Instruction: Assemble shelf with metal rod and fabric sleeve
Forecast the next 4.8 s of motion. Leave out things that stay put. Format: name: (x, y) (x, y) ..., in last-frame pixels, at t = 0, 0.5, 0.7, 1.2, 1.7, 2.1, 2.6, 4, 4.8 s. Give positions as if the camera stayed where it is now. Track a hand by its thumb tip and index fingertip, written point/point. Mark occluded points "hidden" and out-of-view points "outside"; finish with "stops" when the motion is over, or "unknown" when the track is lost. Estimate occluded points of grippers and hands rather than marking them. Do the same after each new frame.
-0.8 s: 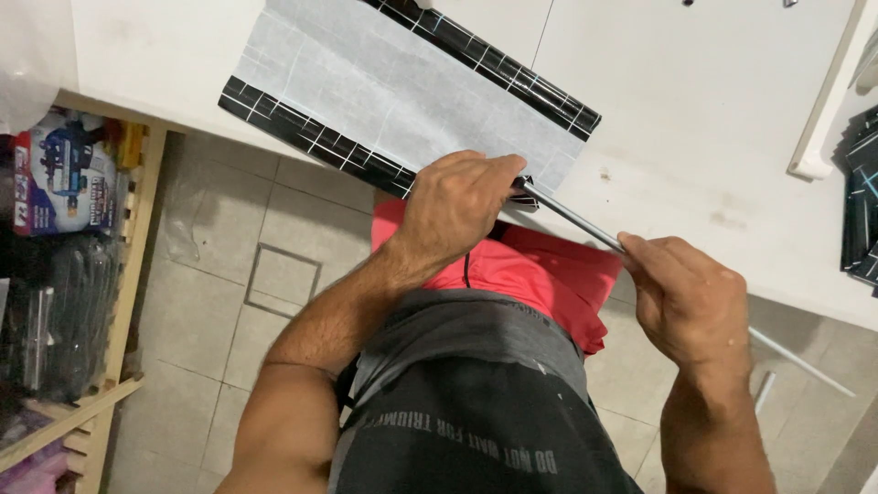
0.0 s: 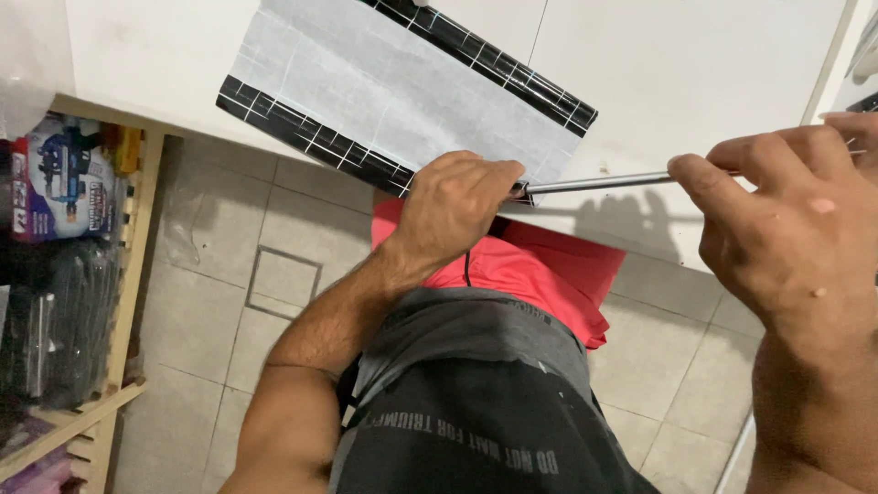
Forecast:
silver metal rod: (652, 178) (649, 179) (645, 178) (639, 174) (639, 207) (627, 224) (630, 229) (625, 236) (577, 248)
left hand: (519, 176)/(516, 175) (499, 180)/(512, 199) (504, 185)/(517, 202) (527, 206)/(519, 200) (531, 194)/(514, 181) (522, 186)/(517, 180) (535, 213)/(519, 187) (540, 218)/(499, 212) (448, 176)/(467, 193)
right hand: (741, 165)/(681, 167) (745, 172)/(683, 168) (734, 163)/(678, 165) (731, 146)/(669, 157) (721, 206)/(662, 206) (658, 224)/(640, 230) (666, 226)/(648, 243) (659, 235)/(646, 245) (593, 258)/(583, 244)

